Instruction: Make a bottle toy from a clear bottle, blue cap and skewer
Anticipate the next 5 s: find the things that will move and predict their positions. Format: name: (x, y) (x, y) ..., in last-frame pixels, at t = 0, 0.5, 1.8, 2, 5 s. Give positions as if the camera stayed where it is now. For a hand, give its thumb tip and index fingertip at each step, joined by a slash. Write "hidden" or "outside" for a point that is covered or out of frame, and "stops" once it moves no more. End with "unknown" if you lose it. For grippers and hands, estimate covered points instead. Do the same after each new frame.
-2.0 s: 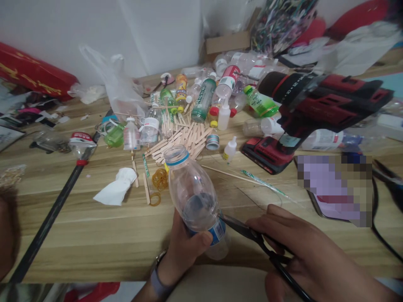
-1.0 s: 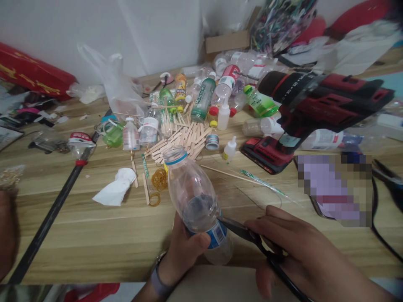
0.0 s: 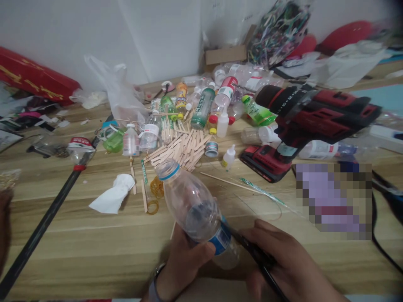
clear bottle with blue label: (198, 215) (194, 207) (196, 165) (202, 161) (203, 168)
black scissors: (253, 251) (245, 211) (257, 199) stops
left hand: (210, 248)/(205, 205) (194, 217)/(195, 196) (197, 175)/(184, 167) (198, 180)/(186, 168) (183, 199)/(187, 195)
right hand: (244, 252)/(237, 252) (247, 214)/(240, 197) (201, 186)/(208, 168) (204, 180)/(215, 164) (213, 187)/(217, 165)

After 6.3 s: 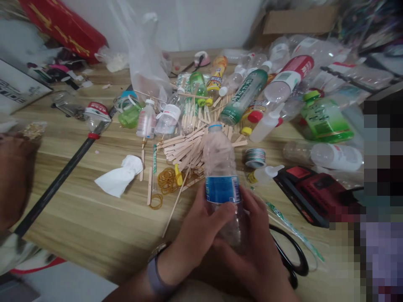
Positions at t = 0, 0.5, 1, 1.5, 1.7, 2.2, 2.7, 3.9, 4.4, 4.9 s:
clear bottle with blue label: (222, 185) (258, 180) (255, 171) (247, 163) (247, 163) (245, 166) (244, 170) stops
blue bottle cap: (205, 196) (205, 196) (205, 196) (205, 196) (205, 196) (205, 196) (196, 200) (134, 222) (126, 231) (127, 242)
skewer with crossed craft-stick propeller: (193, 111) (193, 111) (193, 111) (193, 111) (193, 111) (193, 111) (193, 111) (175, 105) (147, 120) (146, 124)
plain bamboo skewer: (175, 206) (185, 176) (179, 185) (161, 173) (152, 171) (140, 195) stops
left hand: (235, 202)/(224, 185) (211, 203)/(209, 187) (169, 197)/(177, 194) (160, 187)/(164, 181) (167, 188)/(171, 185) (204, 199)/(204, 197) (197, 207)/(198, 196) (129, 221)/(154, 206) (122, 226)/(146, 216) (124, 237)/(149, 219)
right hand: (216, 232)/(241, 187) (233, 213)/(246, 190) (221, 194)/(243, 175) (219, 181)/(240, 160) (220, 183)/(239, 165) (221, 188)/(240, 167) (234, 201)/(258, 172) (163, 125)/(165, 130) (135, 146)/(131, 150) (137, 151)/(133, 154)

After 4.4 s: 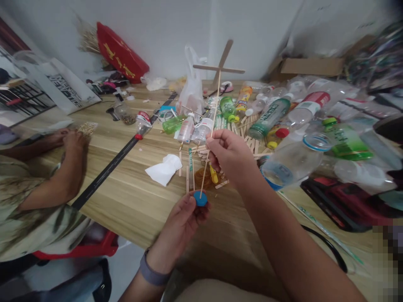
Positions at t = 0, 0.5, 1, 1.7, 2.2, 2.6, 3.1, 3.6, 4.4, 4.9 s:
blue bottle cap: (200, 199) (204, 205) (202, 202) (207, 185) (223, 143) (225, 144) (237, 124) (249, 117) (244, 124) (244, 124)
skewer with crossed craft-stick propeller: (213, 124) (214, 127) (209, 144) (210, 172) (220, 173) (222, 173) (226, 166) (241, 133) (242, 137) (242, 137)
left hand: (196, 196)/(203, 197) (200, 202)/(205, 199) (200, 198)/(204, 196) (211, 194)/(206, 191) (215, 206)/(216, 209) (218, 204)/(218, 209) (227, 179)/(221, 182) (231, 150)/(230, 153) (214, 160)/(219, 157) (295, 195)/(263, 151)
right hand: (205, 140)/(207, 141) (208, 144)/(210, 144) (203, 159)/(206, 162) unknown

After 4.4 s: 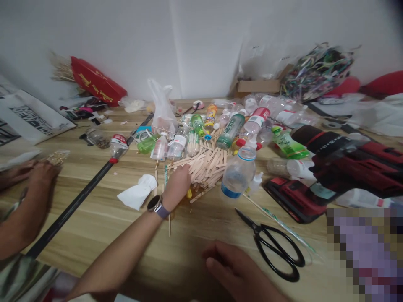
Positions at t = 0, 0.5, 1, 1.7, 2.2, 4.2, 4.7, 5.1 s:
clear bottle with blue label: (237, 174) (237, 174) (223, 201) (203, 194) (211, 193) (196, 187) stops
black scissors: (269, 242) (269, 242) (269, 242) (263, 238) (272, 242) hidden hidden (272, 272)
left hand: (186, 174)/(191, 171) (247, 199)/(221, 162) (215, 182)/(226, 191) (180, 169)/(203, 175) (186, 169)/(212, 177) (178, 167)/(192, 171) (179, 168)/(196, 172) (180, 169)/(196, 172)
right hand: (205, 260)/(204, 266) (236, 273)/(227, 270) (252, 250)/(245, 255) (268, 248)/(261, 231) (263, 236)/(259, 218) unknown

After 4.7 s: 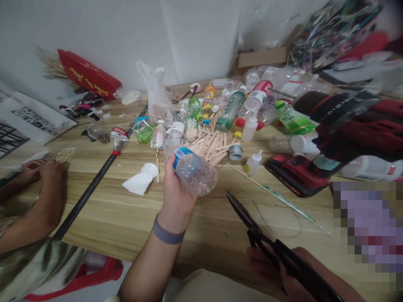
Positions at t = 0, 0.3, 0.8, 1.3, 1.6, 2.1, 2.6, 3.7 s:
clear bottle with blue label: (192, 169) (194, 170) (197, 168) (198, 167) (196, 164) (195, 160) (193, 162) (195, 165)
black scissors: hidden (268, 240) (271, 223) (258, 219) stops
left hand: (175, 153)/(191, 154) (176, 153)/(191, 154) (181, 151)/(195, 154) (184, 152)/(199, 155) (189, 153)/(199, 153) (201, 153)/(197, 156) (201, 156)/(194, 157) (206, 159)/(192, 157)

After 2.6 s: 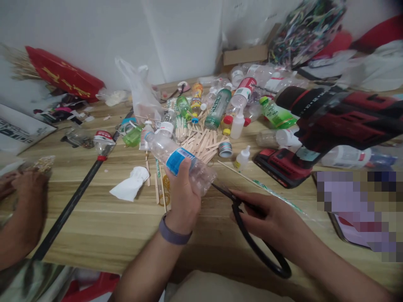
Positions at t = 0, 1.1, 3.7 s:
right hand: (232, 209)/(221, 200) (234, 212)/(226, 201) (237, 210)/(232, 198)

